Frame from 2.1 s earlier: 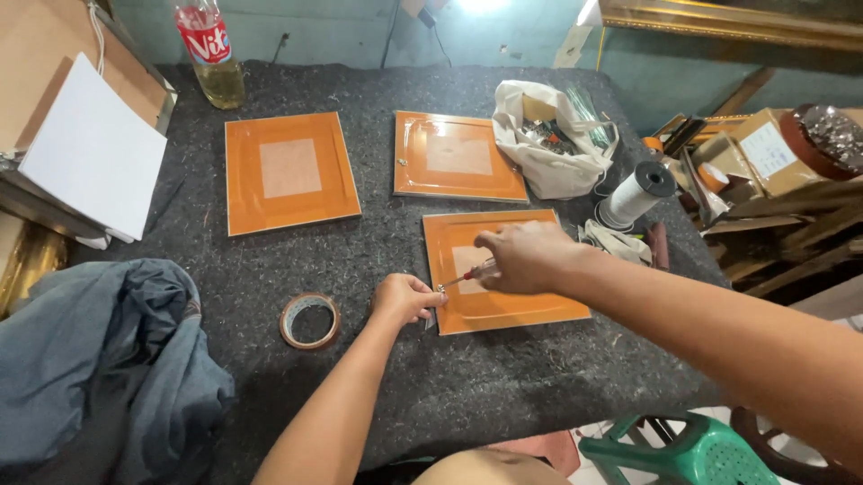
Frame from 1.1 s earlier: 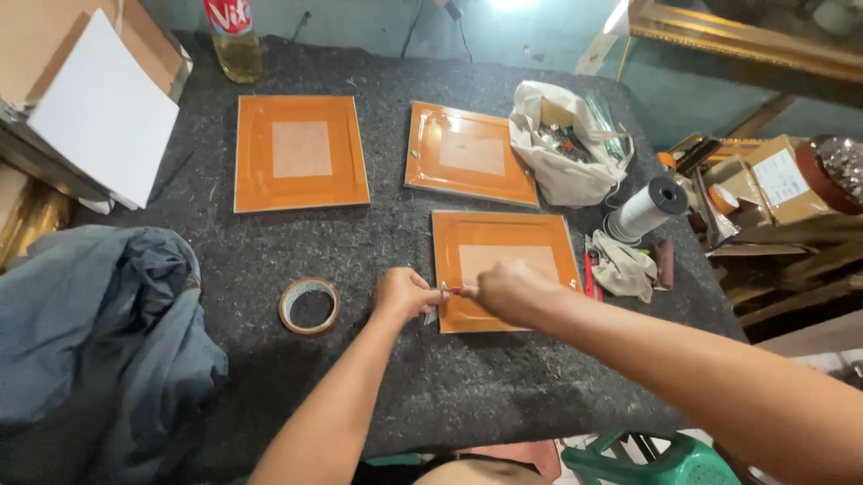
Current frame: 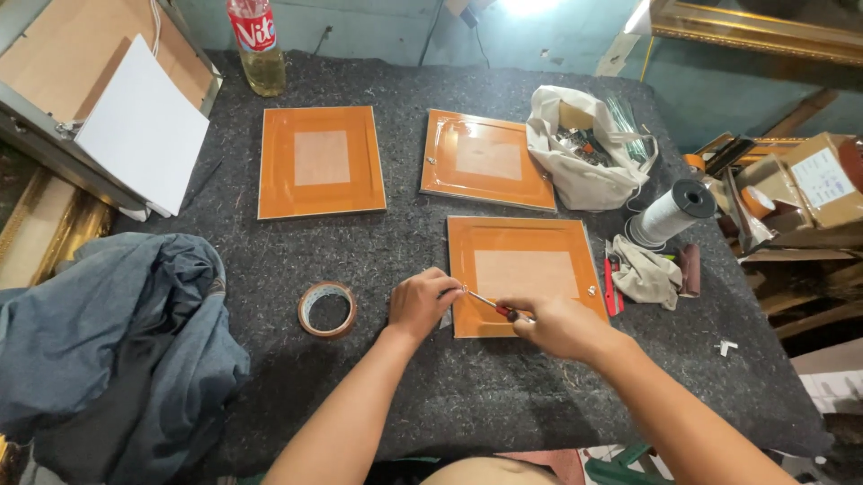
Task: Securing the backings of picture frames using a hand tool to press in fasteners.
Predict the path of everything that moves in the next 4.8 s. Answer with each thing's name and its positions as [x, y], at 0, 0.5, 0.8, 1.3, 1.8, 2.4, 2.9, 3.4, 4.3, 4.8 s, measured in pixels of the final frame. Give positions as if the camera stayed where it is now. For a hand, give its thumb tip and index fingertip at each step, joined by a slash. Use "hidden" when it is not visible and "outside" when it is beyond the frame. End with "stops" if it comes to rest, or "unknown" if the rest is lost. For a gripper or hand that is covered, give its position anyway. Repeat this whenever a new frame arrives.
red-handled screwdriver: [502, 310] [506, 291] [502, 281] [496, 266] [491, 272] [494, 303] [493, 306] [499, 300] [484, 264] [484, 263]
left hand: [459, 293]/[460, 290] [453, 285]/[456, 282] [464, 293]/[467, 281] [478, 290]/[473, 275] [467, 274]/[462, 276] [449, 289]/[448, 281] stops
right hand: [514, 320]/[502, 308] [517, 310]/[505, 290] [507, 299]/[497, 282] [478, 295]/[486, 280] [479, 298]/[483, 283] [505, 328]/[493, 301] [504, 326]/[489, 302] [516, 321]/[502, 296] [498, 256]/[491, 250] [504, 254]/[499, 244]

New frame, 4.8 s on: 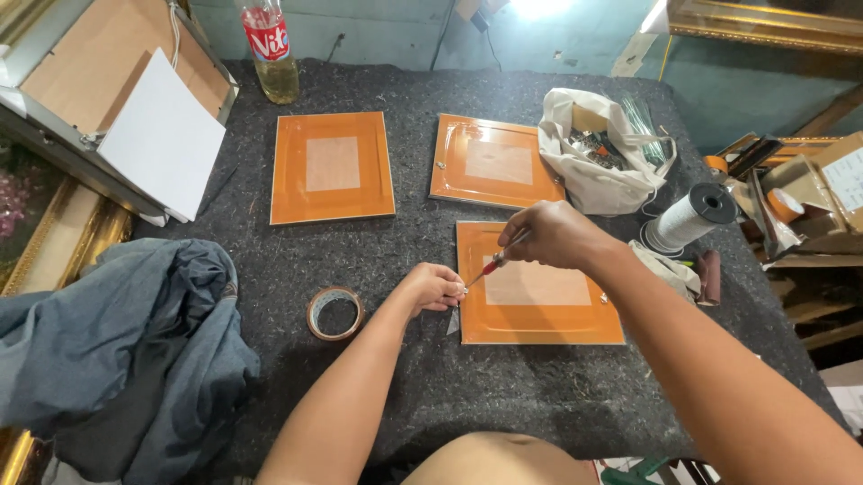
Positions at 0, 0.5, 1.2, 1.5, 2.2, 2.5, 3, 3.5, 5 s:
red-handled screwdriver: [489, 267] [483, 279] [490, 286] [490, 288] [480, 274] [484, 272] [485, 272] [482, 299] [495, 290]
right hand: [509, 258]/[505, 248] [498, 289]/[484, 290] [513, 292]/[494, 291] [512, 291]/[490, 290] [492, 270]/[475, 260] [493, 271]/[478, 257] [503, 270]/[480, 261] [504, 312]/[493, 308] [508, 295]/[498, 296]

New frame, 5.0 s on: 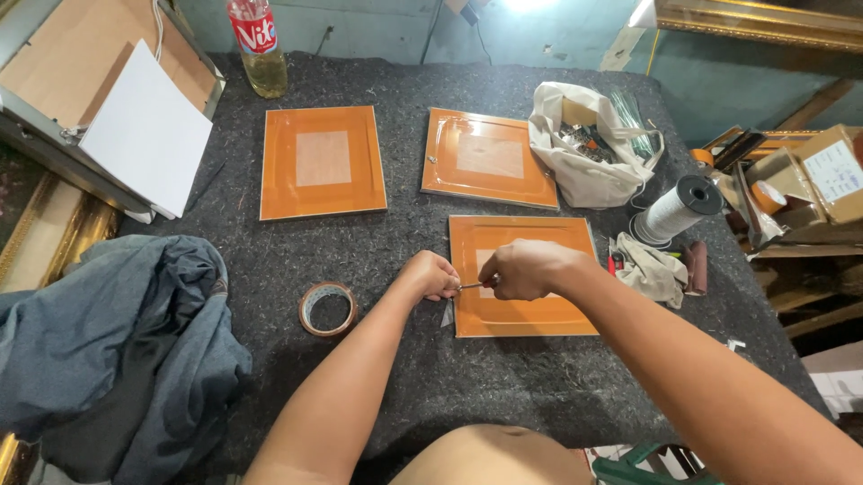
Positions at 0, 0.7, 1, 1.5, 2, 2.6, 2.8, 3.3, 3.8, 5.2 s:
red-handled screwdriver: [485, 283] [474, 274] [478, 278] [478, 277] [477, 276] [476, 274] [477, 274] [471, 308] [501, 276] [483, 286]
left hand: [457, 284]/[458, 282] [457, 284]/[459, 281] [456, 285]/[459, 282] [457, 287]/[458, 283] [457, 287]/[459, 283] [454, 296]/[449, 289] [457, 320]/[453, 290] [459, 317]/[446, 306] [458, 291]/[456, 286] [455, 295]/[458, 290]
right hand: [498, 288]/[488, 289] [481, 266]/[479, 268] [486, 268]/[498, 251] [472, 258]/[505, 259] [476, 260]/[496, 258] [472, 264]/[489, 251] [496, 262]/[478, 267] [487, 326]/[486, 319] [511, 289]/[499, 284] [490, 289]/[480, 284]

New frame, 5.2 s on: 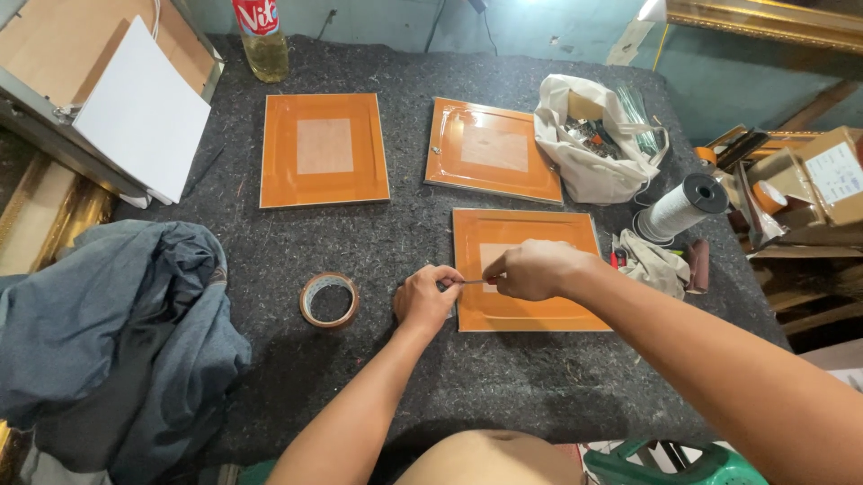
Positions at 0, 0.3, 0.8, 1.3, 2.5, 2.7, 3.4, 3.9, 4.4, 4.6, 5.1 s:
left hand: [458, 289]/[462, 284] [460, 289]/[462, 284] [460, 289]/[461, 284] [460, 288]/[461, 283] [458, 294]/[455, 288] [457, 296]/[454, 292] [457, 296]/[446, 291] [459, 294]/[448, 278] [460, 296]/[449, 256] stops
right hand: [496, 283]/[485, 278] [495, 285]/[490, 282] [490, 282]/[497, 278] [497, 284]/[497, 274] [491, 268]/[485, 271] [480, 262]/[497, 255] [504, 257]/[496, 249] [524, 301]/[494, 288] [518, 260]/[507, 257] [502, 250]/[497, 248] [498, 243]/[490, 244]

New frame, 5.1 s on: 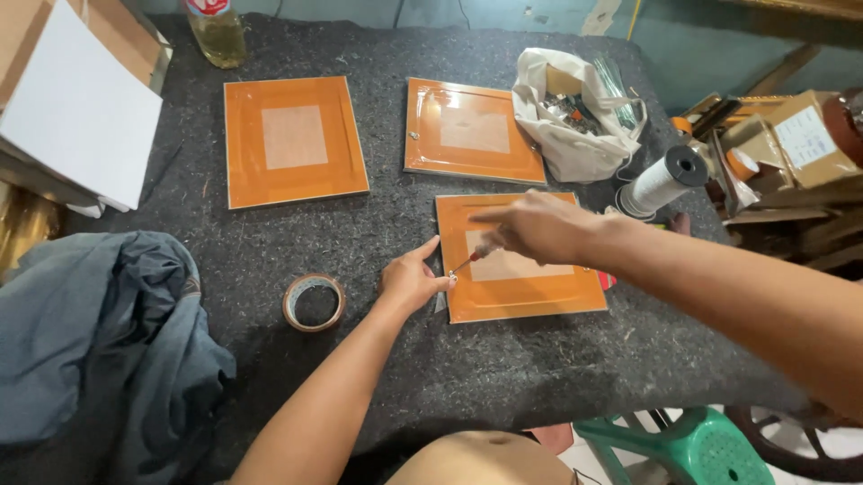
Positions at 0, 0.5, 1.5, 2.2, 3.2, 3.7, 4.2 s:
red-handled screwdriver: [476, 256] [484, 257] [488, 279] [475, 280] [473, 269] [475, 276] [479, 269]
right hand: [491, 233]/[482, 234] [505, 245]/[494, 241] [543, 308]/[499, 291] [504, 300]/[482, 280] [511, 293]/[486, 276] [509, 284]/[490, 263] [494, 280]/[499, 259]

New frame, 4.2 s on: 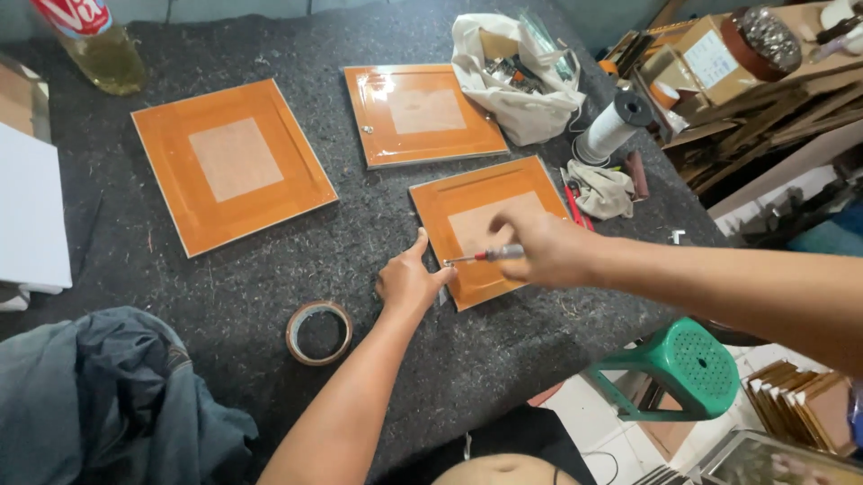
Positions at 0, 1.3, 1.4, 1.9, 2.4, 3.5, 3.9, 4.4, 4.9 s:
red-handled screwdriver: [481, 256] [473, 256] [473, 259] [464, 260] [492, 282] [593, 194] [628, 90] [589, 54] [508, 90]
picture frame with orange-taped backing: [499, 229] [499, 229] [499, 229] [499, 229] [499, 229] [508, 225] [497, 123] [454, 76] [418, 113]
small metal hanger fastener: [446, 264] [449, 267] [448, 266] [449, 266] [423, 41] stops
left hand: [457, 274]/[426, 235] [455, 275]/[425, 235] [455, 275]/[425, 235] [456, 275]/[426, 235] [467, 271]/[432, 230] [452, 246]/[433, 236] [391, 115]/[399, 114] [355, 73]/[345, 48] [346, 86]/[344, 106]
right hand: [500, 263]/[497, 241] [513, 263]/[490, 254] [491, 263]/[472, 260] [497, 258]/[477, 261] [505, 289]/[509, 304] [587, 210]/[579, 214] [610, 100]/[585, 86] [553, 67]/[554, 39] [492, 96]/[492, 111]

